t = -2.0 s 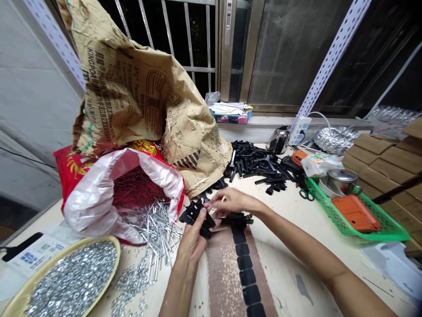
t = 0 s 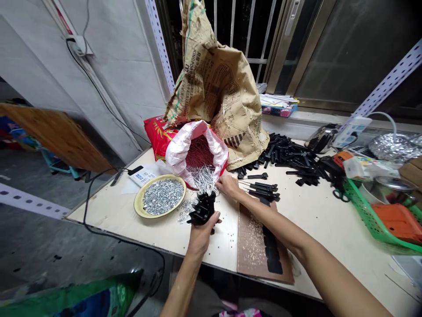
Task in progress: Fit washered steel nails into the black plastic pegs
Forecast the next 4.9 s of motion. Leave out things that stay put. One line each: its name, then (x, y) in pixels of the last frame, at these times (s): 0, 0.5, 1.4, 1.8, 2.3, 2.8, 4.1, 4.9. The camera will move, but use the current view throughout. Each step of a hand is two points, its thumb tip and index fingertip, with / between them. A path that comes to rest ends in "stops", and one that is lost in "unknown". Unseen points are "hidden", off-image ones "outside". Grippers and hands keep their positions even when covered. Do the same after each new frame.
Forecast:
bunch of black plastic pegs: (202, 210) (205, 206) (198, 180) (200, 211) (201, 222) hidden (182, 219) (195, 214)
left hand: (218, 213)/(214, 211) (214, 209)/(203, 199) (213, 182)/(206, 183) (216, 215)/(210, 202) (206, 232)/(202, 214) unknown
right hand: (218, 183)/(220, 186) (226, 185)/(226, 186) (240, 187)/(239, 188) (229, 188)/(226, 189) (213, 194)/(212, 196) (216, 193)/(221, 196) (209, 191)/(210, 192) (209, 188)/(208, 191)

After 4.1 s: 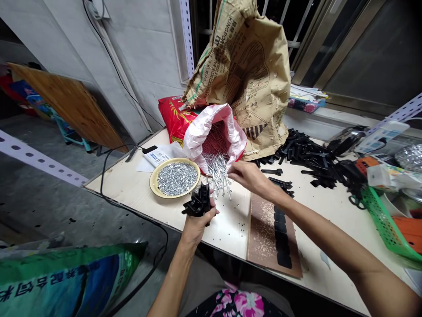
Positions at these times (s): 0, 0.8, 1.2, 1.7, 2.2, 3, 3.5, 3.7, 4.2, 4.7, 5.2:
bunch of black plastic pegs: (198, 203) (209, 199) (208, 199) (200, 198) (200, 199) (195, 196) (196, 195) (195, 194) (204, 189) (198, 192) (207, 188)
left hand: (217, 207)/(214, 198) (214, 209)/(212, 195) (216, 208)/(212, 196) (214, 202)/(210, 195) (216, 204)/(212, 193) (210, 199)/(205, 195) (213, 197)/(208, 185) (212, 199)/(206, 195) (211, 200)/(208, 198) (217, 197)/(211, 186) (219, 193)/(218, 184)
right hand: (228, 179)/(228, 179) (232, 175)/(229, 177) (220, 184)/(217, 178) (231, 182)/(232, 185) (215, 169)/(216, 154) (227, 174)/(227, 177) (220, 179)/(220, 179) (226, 177)/(224, 177) (212, 171)/(210, 175) (215, 159)/(205, 143) (210, 184)/(206, 183)

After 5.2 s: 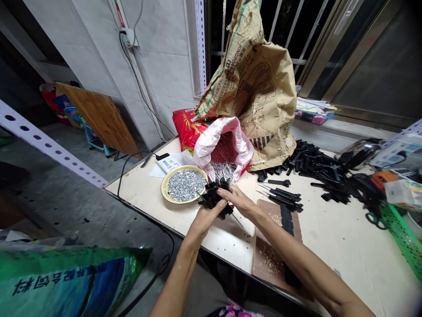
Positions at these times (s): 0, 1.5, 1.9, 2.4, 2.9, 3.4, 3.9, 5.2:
bunch of black plastic pegs: (216, 195) (220, 188) (224, 189) (222, 196) (222, 198) (236, 201) (226, 223) (226, 228)
left hand: (226, 201)/(226, 192) (220, 187)/(216, 178) (221, 191)/(219, 185) (213, 194)/(212, 200) unknown
right hand: (218, 191)/(215, 190) (222, 187)/(224, 175) (225, 189)/(225, 186) (229, 188)/(228, 192) (229, 193)/(228, 192) (239, 193)/(227, 190) (262, 210)/(253, 199) (227, 219)/(225, 204)

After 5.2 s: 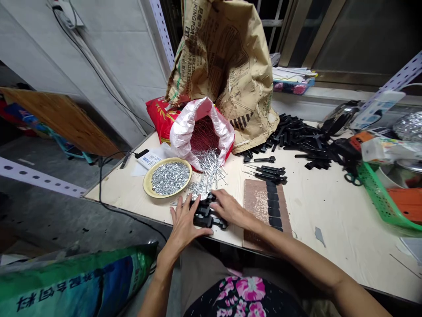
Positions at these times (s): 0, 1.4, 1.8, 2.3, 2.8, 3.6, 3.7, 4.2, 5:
bunch of black plastic pegs: (206, 214) (196, 211) stops
black plastic peg with steel nail: (269, 178) (278, 177) (282, 182) (275, 188) (273, 186) (286, 188) (287, 188) (287, 192) (294, 198)
left hand: (207, 227)/(198, 196) (221, 189)/(220, 189) (232, 194)/(234, 197) (227, 193)/(230, 196) (238, 180)/(236, 182) (249, 181)/(244, 180) (250, 181)/(246, 180) (252, 181)/(248, 181) (263, 186)/(259, 186)
right hand: (211, 205)/(208, 191) (259, 169)/(254, 165) (262, 175)/(254, 172) (254, 184)/(248, 182) (250, 184)/(244, 183) (257, 184)/(255, 185) (258, 184)/(257, 185) (257, 186)/(254, 184) (269, 190)/(267, 192)

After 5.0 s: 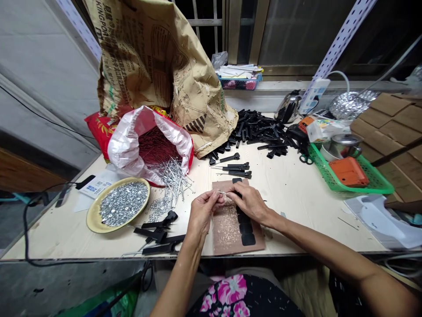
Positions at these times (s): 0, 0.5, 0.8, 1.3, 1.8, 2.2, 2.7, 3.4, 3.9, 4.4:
black plastic peg with steel nail: (249, 198) (266, 182) (266, 181) (265, 192) (265, 199) (295, 191) (299, 194) (305, 198) stops
black plastic peg with steel nail: (240, 173) (240, 173) (240, 173) (240, 173) (240, 173) (240, 173) (241, 169) (238, 181) (244, 186) (249, 188)
left hand: (221, 192)/(221, 191) (232, 209)/(230, 196) (230, 209)/(230, 196) (231, 209)/(231, 196) (231, 209)/(231, 196) (227, 212)/(230, 196) (171, 199)/(171, 198) (190, 195)/(190, 198) (209, 189)/(208, 191) (213, 190)/(213, 191)
right hand: (230, 194)/(229, 195) (248, 190)/(247, 192) (249, 196)/(248, 199) (250, 199)/(249, 204) (250, 207)/(249, 207) (264, 190)/(265, 190) (225, 173)/(228, 174) (221, 183)/(213, 180) (219, 189)/(217, 189) (225, 189)/(224, 191)

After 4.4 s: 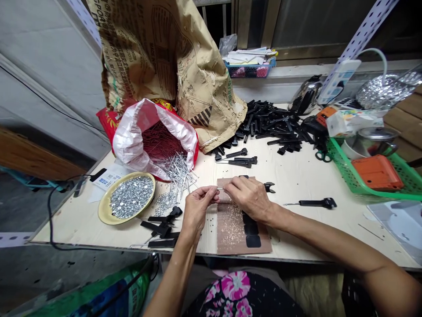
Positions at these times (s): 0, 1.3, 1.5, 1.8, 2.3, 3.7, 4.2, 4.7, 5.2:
black plastic peg with steel nail: (256, 188) (277, 176) (278, 184) (279, 198) (282, 209) (296, 191) stops
black plastic peg with steel nail: (241, 164) (241, 164) (241, 164) (241, 164) (241, 164) (244, 162) (244, 168) (232, 179) (240, 180)
left hand: (217, 189)/(217, 189) (236, 206)/(236, 195) (236, 206)/(236, 194) (236, 206)/(235, 195) (237, 206)/(237, 195) (164, 195)/(167, 198) (168, 198)/(169, 200) (196, 180)/(197, 182) (205, 176)/(206, 179)
right hand: (229, 188)/(228, 190) (256, 193)/(256, 197) unknown

